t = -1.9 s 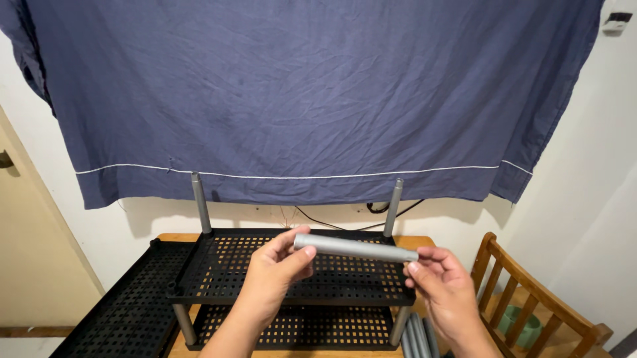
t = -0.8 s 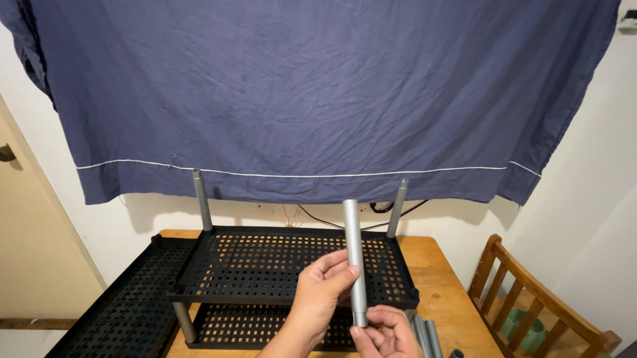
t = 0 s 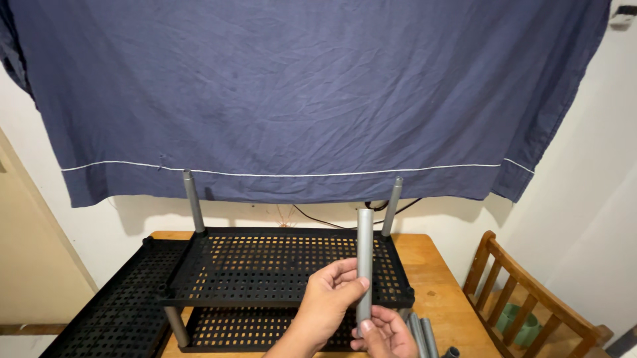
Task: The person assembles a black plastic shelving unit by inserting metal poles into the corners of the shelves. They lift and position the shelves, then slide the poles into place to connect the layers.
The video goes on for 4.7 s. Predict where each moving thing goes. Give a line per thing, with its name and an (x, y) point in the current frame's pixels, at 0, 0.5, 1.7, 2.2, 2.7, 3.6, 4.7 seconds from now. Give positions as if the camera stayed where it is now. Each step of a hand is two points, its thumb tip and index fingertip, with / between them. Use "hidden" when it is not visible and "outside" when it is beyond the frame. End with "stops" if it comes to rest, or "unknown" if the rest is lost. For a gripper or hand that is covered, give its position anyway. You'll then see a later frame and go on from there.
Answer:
gray metal pole: (364, 271) (390, 271) (475, 291) (439, 321) (430, 330) (431, 330) (428, 321)
left hand: (363, 281)/(364, 265) (389, 284)/(391, 269) (468, 317)/(463, 297) outside/(424, 345) outside/(409, 353) outside/(409, 345) (377, 248)/(367, 227)
right hand: (364, 325)/(368, 311) (385, 327)/(391, 314) (467, 347)/(470, 338) outside outside (439, 353)/(438, 353) (418, 242)/(416, 238)

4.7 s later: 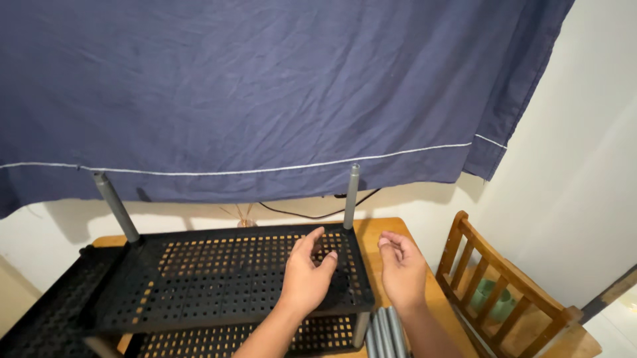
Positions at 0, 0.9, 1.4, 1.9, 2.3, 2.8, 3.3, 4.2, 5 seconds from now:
left hand: (334, 255)/(322, 229) (364, 259)/(338, 237) (369, 260)/(343, 241) (368, 262)/(348, 242) (370, 265)/(351, 249) (371, 268)/(352, 250) (371, 267)/(352, 250) (370, 265)/(349, 249) (357, 256)/(321, 228)
right hand: (384, 242)/(383, 235) (344, 169)/(359, 161) (335, 165)/(346, 172) (332, 174)/(346, 170) (338, 179)/(344, 181) (337, 181)/(348, 180) (334, 189)/(340, 190) (336, 173)/(349, 172) (336, 180)/(349, 181)

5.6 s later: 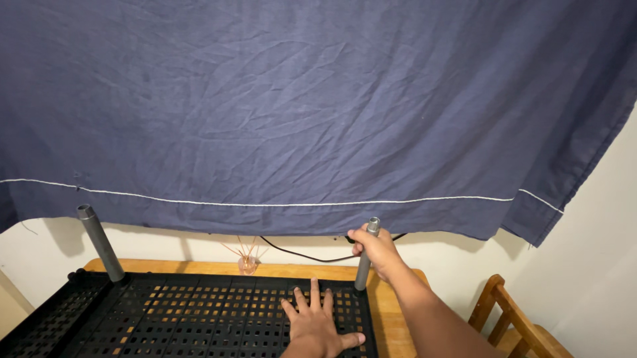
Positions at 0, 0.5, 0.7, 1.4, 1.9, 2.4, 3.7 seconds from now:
gray metal pole: (366, 255) (364, 255) (365, 255) (365, 252) (364, 250) (365, 249) (368, 233)
left hand: (364, 339)/(325, 288) (353, 328)/(319, 272) (353, 329)/(320, 271) (354, 325)/(321, 269) stops
right hand: (350, 229)/(358, 238) (353, 225)/(362, 239) (348, 226)/(357, 238) (357, 244)/(361, 237) (357, 245)/(370, 241) (353, 249)/(371, 247) (361, 236)/(361, 221)

